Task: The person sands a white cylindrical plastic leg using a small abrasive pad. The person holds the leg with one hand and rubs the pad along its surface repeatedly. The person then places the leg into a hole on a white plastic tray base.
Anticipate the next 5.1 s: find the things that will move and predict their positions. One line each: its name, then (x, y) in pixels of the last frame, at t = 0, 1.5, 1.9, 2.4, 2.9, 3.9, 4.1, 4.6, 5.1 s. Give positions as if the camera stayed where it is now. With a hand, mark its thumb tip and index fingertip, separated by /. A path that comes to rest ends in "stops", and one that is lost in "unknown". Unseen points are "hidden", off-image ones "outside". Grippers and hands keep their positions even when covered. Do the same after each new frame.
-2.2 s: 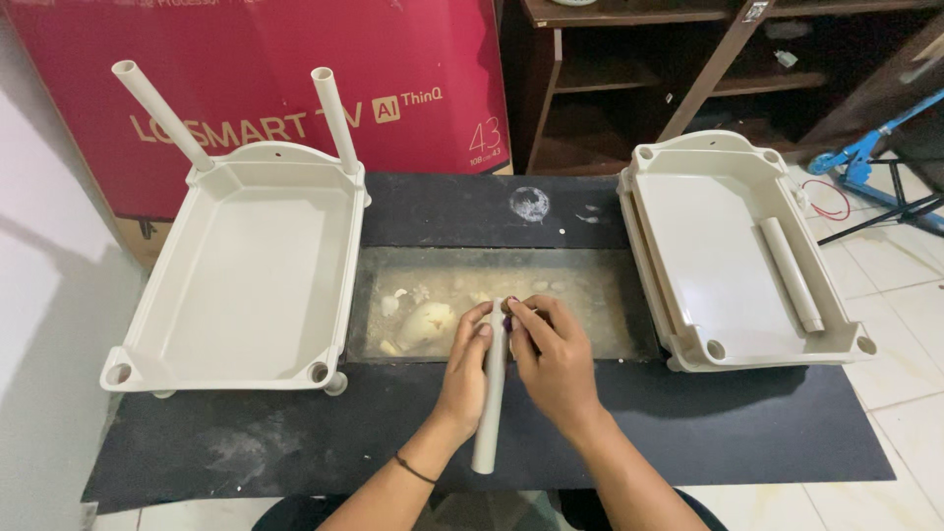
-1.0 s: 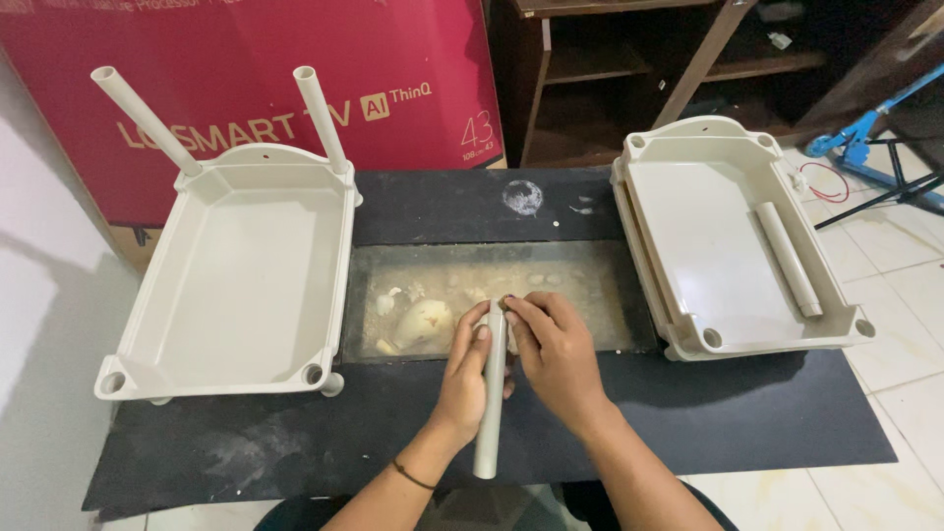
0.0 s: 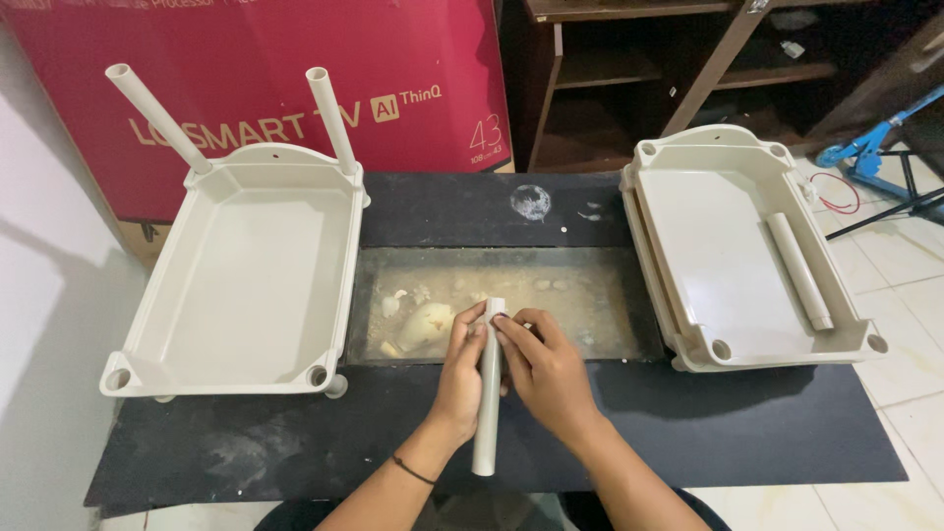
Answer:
purple and gold patterned pad: (504, 326) (501, 324) (491, 333) (507, 342) (513, 349) (510, 346) (515, 337) (525, 335) (501, 343)
right hand: (503, 340)/(497, 321) (499, 336)/(498, 316) (489, 345)/(485, 321) (493, 340)/(495, 319) (499, 343)/(506, 325) (493, 337)/(500, 323) (495, 334)/(504, 320) (508, 327)/(514, 313) (491, 339)/(494, 317)

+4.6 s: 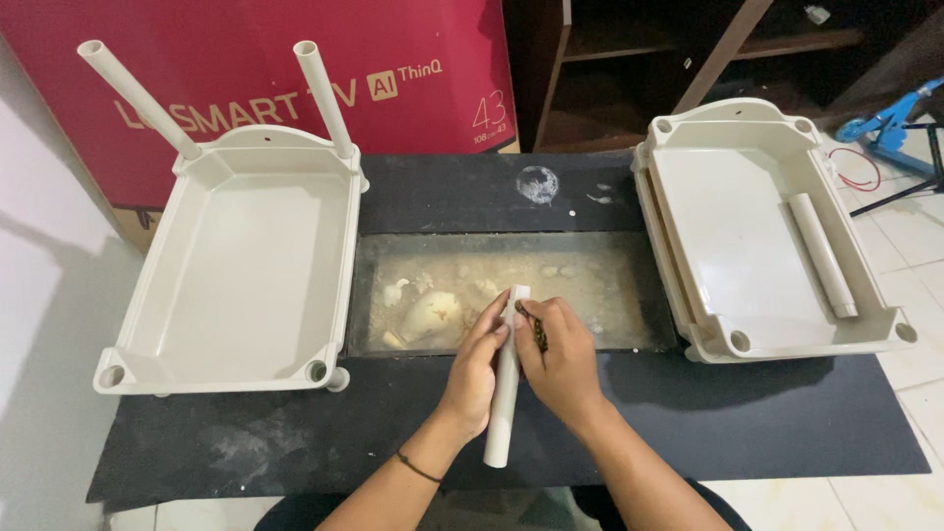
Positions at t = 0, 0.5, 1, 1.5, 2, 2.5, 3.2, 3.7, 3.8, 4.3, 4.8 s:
white cylindrical plastic leg: (507, 376) (496, 366) (486, 358) (495, 365) (491, 367) (491, 365) (486, 359) (487, 349) (487, 347) (465, 335) (458, 324)
purple and gold patterned pad: (537, 329) (511, 338) (490, 323) (528, 325) (507, 324) (510, 323) (503, 342) (506, 357) (505, 353) (489, 386) (485, 402)
left hand: (498, 329)/(512, 293) (483, 321)/(494, 285) (471, 313)/(478, 277) (482, 319)/(487, 281) (473, 320)/(484, 282) (475, 317)/(487, 282) (470, 308)/(481, 274) (470, 299)/(479, 269) (472, 298)/(481, 269) (445, 289)/(452, 262) (438, 276)/(444, 247)
right hand: (518, 321)/(525, 306) (500, 333)/(504, 311) (491, 340)/(488, 303) (515, 328)/(518, 301) (496, 337)/(504, 300) (497, 334)/(503, 302) (491, 348)/(491, 317) (490, 366)/(489, 333) (491, 366)/(487, 333) (474, 397)/(469, 366) (468, 413)/(461, 385)

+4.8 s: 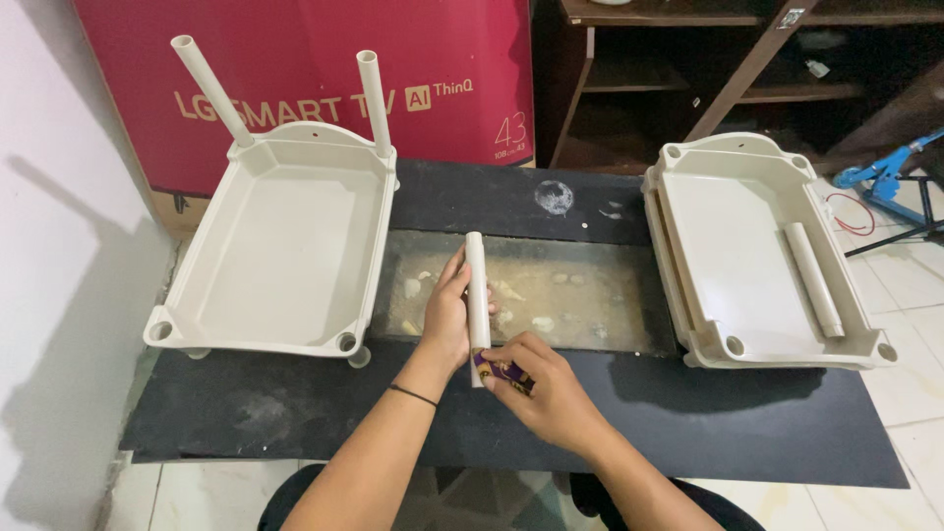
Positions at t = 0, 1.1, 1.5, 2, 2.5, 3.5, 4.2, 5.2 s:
white cylindrical plastic leg: (478, 310) (493, 316) (506, 339) (518, 368) (516, 371) (518, 373) (519, 370) (512, 357)
purple and gold patterned pad: (504, 373) (514, 358) (531, 347) (558, 335) (559, 330) (558, 318) (541, 327) (538, 299)
left hand: (465, 263)/(471, 240) (482, 268)/(493, 243) (498, 295)/(512, 266) (517, 319)/(535, 292) (515, 321)/(537, 304) (513, 305)/(536, 303) (505, 297)/(533, 296) (503, 289)/(528, 287)
right hand: (488, 382)/(483, 357) (495, 370)/(494, 344) (513, 358)/(513, 335) (541, 343)/(542, 320) (542, 335)/(544, 312) (541, 329)/(546, 303) (532, 333)/(533, 305) (531, 306)/(534, 283)

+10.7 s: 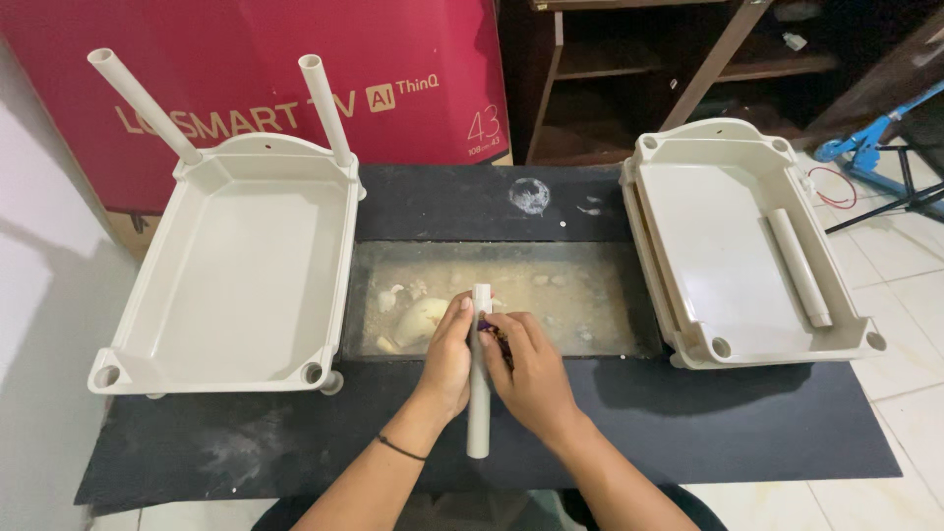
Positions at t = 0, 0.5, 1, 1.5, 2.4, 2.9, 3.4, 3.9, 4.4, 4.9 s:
white cylindrical plastic leg: (479, 370) (476, 369) (472, 362) (474, 357) (471, 330) (474, 319) (468, 315) (463, 308) (467, 315) (483, 354)
purple and gold patterned pad: (499, 338) (494, 332) (493, 336) (492, 356) (496, 365) (497, 377) (491, 392) (494, 400) (493, 415) (528, 372)
left hand: (463, 304)/(490, 295) (458, 301)/(485, 293) (451, 293)/(479, 284) (453, 287)/(481, 279) (449, 263)/(477, 256) (451, 252)/(479, 245) (444, 248)/(472, 238) (434, 242)/(460, 234) (438, 248)/(468, 240) (461, 278)/(497, 277)
right hand: (486, 340)/(492, 317) (485, 343)/(489, 316) (481, 345)/(484, 317) (479, 359)/(482, 332) (480, 372)/(485, 351) (483, 378)/(486, 356) (480, 391)/(483, 365) (480, 404)/(481, 380) (478, 421)/(477, 397) (512, 375)/(515, 351)

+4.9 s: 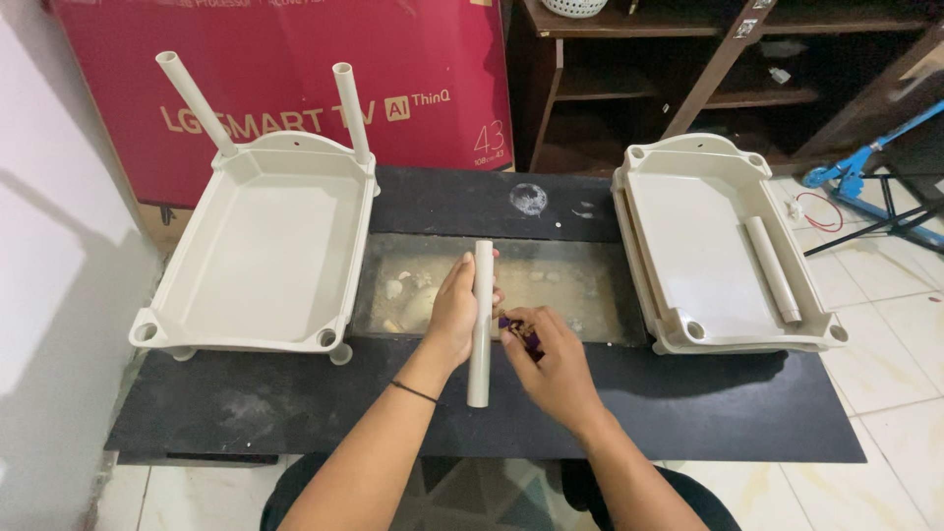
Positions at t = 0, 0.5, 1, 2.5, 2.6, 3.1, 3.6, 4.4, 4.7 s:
white cylindrical plastic leg: (481, 323) (492, 351) (492, 355) (493, 365) (493, 362) (498, 354) (498, 355) (489, 352) (488, 350)
purple and gold patterned pad: (521, 333) (526, 303) (514, 296) (517, 298) (524, 300) (525, 294) (521, 295) (516, 308) (508, 298)
left hand: (465, 253)/(497, 256) (488, 272)/(510, 289) (484, 279)/(510, 285) (489, 283)/(517, 298) (490, 288)/(516, 295) (496, 288)/(513, 266) (495, 288)/(511, 267) (483, 288)/(498, 267) (477, 287)/(494, 266)
right hand: (507, 336)/(510, 315) (512, 300)/(520, 272) (512, 303)/(513, 281) (520, 303)/(520, 279) (522, 301)/(524, 278) (521, 302)/(522, 279) (523, 306)/(518, 282) (505, 298)/(513, 274) (496, 301)/(500, 277)

